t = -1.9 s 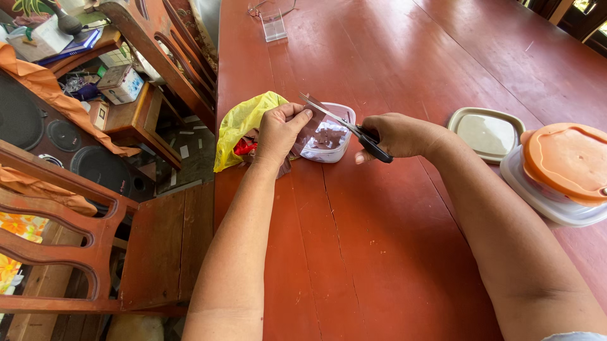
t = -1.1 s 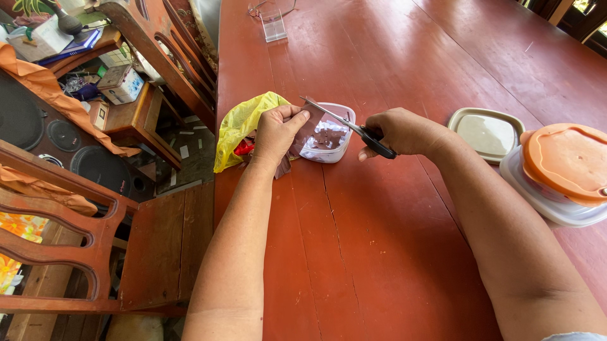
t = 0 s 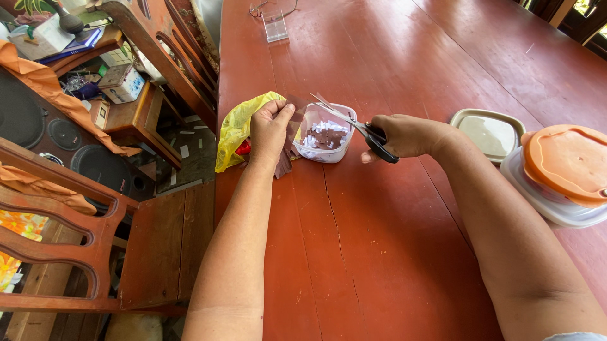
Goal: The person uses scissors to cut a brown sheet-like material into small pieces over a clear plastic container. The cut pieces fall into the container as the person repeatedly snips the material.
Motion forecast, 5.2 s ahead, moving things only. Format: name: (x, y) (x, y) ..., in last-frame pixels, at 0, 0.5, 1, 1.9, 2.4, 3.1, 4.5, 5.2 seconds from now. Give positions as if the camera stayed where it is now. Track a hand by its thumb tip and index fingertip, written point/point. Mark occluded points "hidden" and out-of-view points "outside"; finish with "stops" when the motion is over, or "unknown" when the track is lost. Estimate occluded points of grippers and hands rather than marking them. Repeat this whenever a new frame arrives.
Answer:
brown sheet: (294, 123) (302, 118) (307, 123) (306, 124) (304, 124) (299, 119) (304, 125) (295, 119)
left hand: (292, 105)/(296, 108) (300, 106)/(304, 107) (306, 110)/(309, 111) (305, 110)/(308, 109) (301, 116)/(304, 119) (296, 109)/(301, 112) (303, 116)/(305, 117) (292, 109)/(295, 109)

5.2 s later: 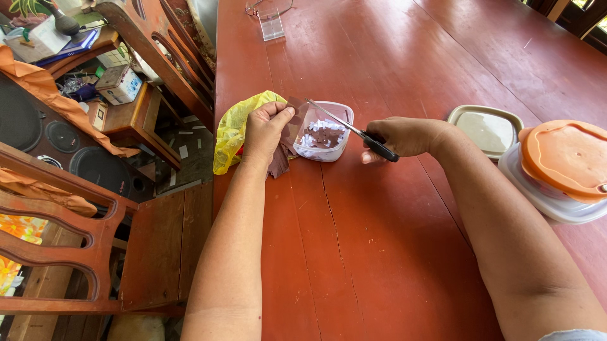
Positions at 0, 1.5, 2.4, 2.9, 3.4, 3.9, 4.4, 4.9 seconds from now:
brown sheet: (295, 119) (307, 125) (309, 122) (310, 123) (306, 125) (301, 121) (308, 121) (309, 122)
left hand: (292, 110)/(295, 109) (303, 121)/(306, 122) (306, 113)/(307, 114) (308, 114)/(309, 117) (305, 115)/(306, 116) (296, 110)/(298, 111) (306, 110)/(309, 112) (307, 111)/(310, 112)

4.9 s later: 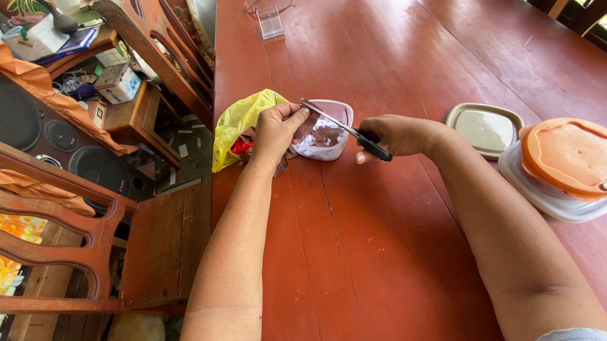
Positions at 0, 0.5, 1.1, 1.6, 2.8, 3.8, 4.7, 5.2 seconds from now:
left hand: (306, 110)/(309, 111) (303, 113)/(304, 115) (302, 115)/(303, 116) (301, 109)/(303, 109) (304, 114)/(303, 114) (297, 105)/(297, 103) (308, 111)/(307, 112) (305, 111)/(307, 111)
right hand: (354, 164)/(369, 148) (356, 158)/(374, 147) (363, 156)/(379, 147) (357, 163)/(370, 149) (361, 159)/(379, 149) (359, 161)/(381, 147) (357, 160)/(375, 140) (359, 159)/(377, 142)

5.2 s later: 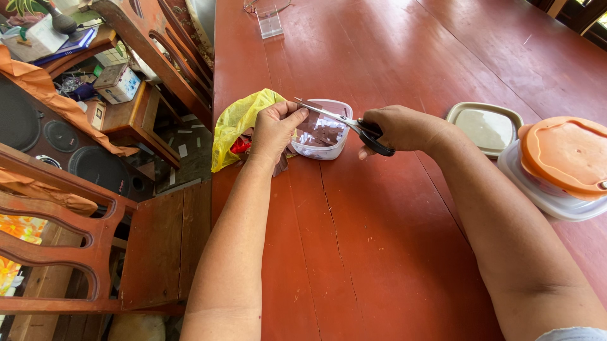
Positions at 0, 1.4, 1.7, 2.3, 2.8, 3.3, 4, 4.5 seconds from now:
black-handled scissors: (353, 124) (355, 127) (352, 127) (353, 127) (360, 129) (363, 119) (371, 123) (364, 111)
brown sheet: (308, 117) (309, 111) (311, 114) (310, 115) (306, 113) (293, 111) (301, 118) (299, 114)
left hand: (305, 110)/(307, 110) (305, 110)/(307, 111) (308, 111)/(309, 114) (307, 112)/(309, 112) (302, 106)/(304, 110) (288, 103)/(290, 107) (300, 115)/(299, 112) (302, 113)/(300, 99)
right hand: (358, 158)/(377, 141) (357, 162)/(381, 144) (356, 163)/(376, 143) (359, 160)/(378, 143) (362, 155)/(375, 150) (376, 148)/(390, 135) (390, 135)/(396, 130) (388, 127)/(385, 116)

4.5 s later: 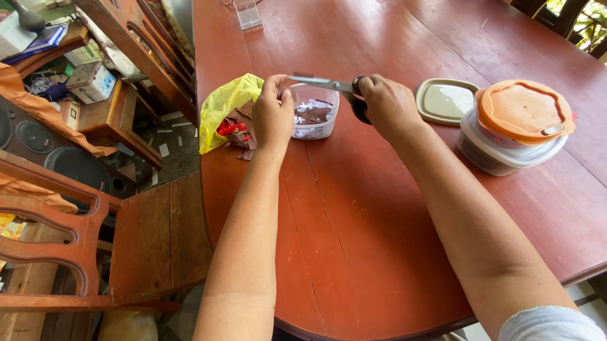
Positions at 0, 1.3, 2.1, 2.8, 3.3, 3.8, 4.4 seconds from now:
black-handled scissors: (343, 87) (329, 108) (333, 91) (332, 102) stops
brown sheet: (284, 92) (294, 78) (293, 88) (293, 83) (298, 88) stops
left hand: (287, 90)/(284, 77) (295, 78)/(298, 80) (292, 89)/(289, 82) (290, 83)/(292, 84) (295, 85)/(297, 87) (293, 85)/(295, 85) (291, 89)/(294, 93)
right hand: (365, 101)/(363, 90) (357, 111)/(337, 134) (332, 120)/(343, 111) (335, 138)/(355, 119) (328, 136)/(347, 118) stops

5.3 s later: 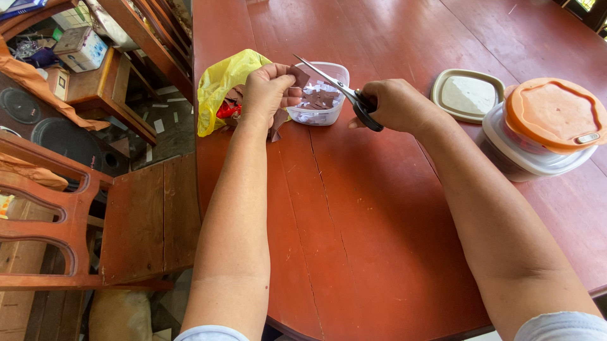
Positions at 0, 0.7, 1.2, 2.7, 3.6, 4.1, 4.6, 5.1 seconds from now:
left hand: (292, 76)/(296, 73) (295, 76)/(295, 68) (301, 77)/(286, 54) (295, 76)/(298, 76) stops
right hand: (350, 130)/(367, 109) (345, 134)/(367, 110) (340, 134)/(364, 114) (348, 133)/(365, 115) (340, 139)/(362, 123) (339, 138)/(361, 124) (342, 139)/(362, 123) (345, 140)/(364, 122)

